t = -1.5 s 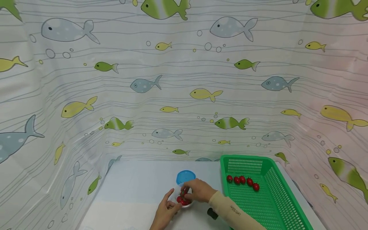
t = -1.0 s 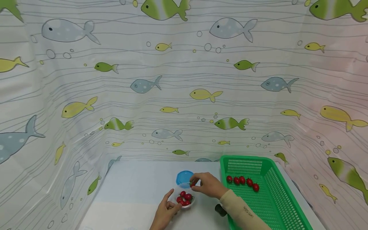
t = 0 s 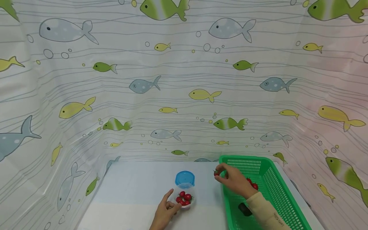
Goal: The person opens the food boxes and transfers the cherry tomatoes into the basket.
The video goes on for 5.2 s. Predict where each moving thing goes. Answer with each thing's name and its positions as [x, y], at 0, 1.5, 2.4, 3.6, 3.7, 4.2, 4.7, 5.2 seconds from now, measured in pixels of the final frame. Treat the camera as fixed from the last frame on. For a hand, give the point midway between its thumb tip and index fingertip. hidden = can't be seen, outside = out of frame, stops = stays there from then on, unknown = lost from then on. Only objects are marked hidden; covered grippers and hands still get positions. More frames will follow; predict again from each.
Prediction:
red cherry tomato: [217, 173] [233, 186] stops
right hand: [212, 176] [232, 182] [222, 173] [189, 175] [187, 176] [180, 187] [179, 194] [180, 198]

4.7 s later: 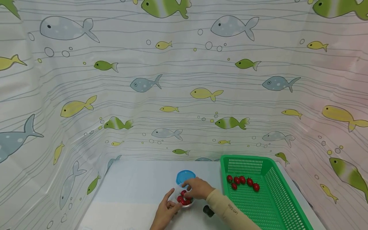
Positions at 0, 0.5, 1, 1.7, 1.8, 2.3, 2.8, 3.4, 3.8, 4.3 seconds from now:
red cherry tomato: hidden hidden hidden hidden hidden hidden [188, 192] [188, 189] [192, 189] [198, 182]
right hand: [180, 193] [181, 198] [183, 200] [184, 201] [183, 201] [182, 201] [182, 197] [182, 191] [186, 191] [192, 186]

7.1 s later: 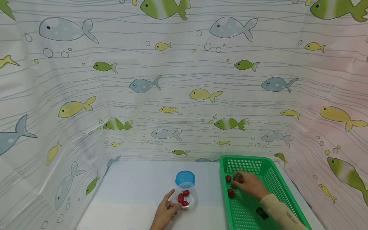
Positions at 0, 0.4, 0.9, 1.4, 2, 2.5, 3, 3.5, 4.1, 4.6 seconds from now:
right hand: [230, 182] [228, 180] [221, 177] [211, 173] [199, 174] [191, 179] [186, 185] [182, 192] [179, 200] [178, 204]

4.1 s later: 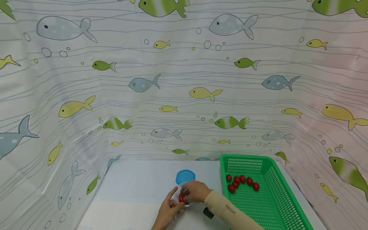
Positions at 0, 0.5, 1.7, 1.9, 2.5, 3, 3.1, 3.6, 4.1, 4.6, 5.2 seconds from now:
red cherry tomato: [182, 195] [183, 195] [184, 194] [184, 194] [185, 194] [189, 189] [189, 188] [196, 183] [203, 179] [211, 174] [223, 173]
right hand: [179, 199] [178, 203] [177, 201] [178, 201] [180, 197] [184, 192] [185, 191] [191, 185] [199, 181] [207, 176] [219, 175]

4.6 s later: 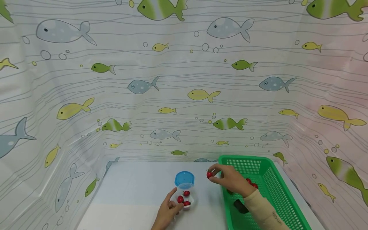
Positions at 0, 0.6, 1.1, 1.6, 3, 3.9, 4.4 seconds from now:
red cherry tomato: [210, 174] [222, 174] [231, 177] [239, 183] [244, 194] stops
right hand: [206, 177] [218, 176] [228, 179] [236, 186] [229, 181] [213, 177] [206, 177]

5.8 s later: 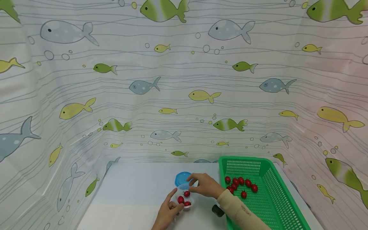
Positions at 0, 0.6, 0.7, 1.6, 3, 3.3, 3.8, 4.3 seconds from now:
red cherry tomato: [187, 194] [187, 194] [187, 194] [186, 195] [186, 190] [189, 188] [192, 184] [198, 181]
right hand: [184, 188] [180, 194] [181, 195] [182, 200] [181, 194] [183, 191] [187, 187] [193, 184]

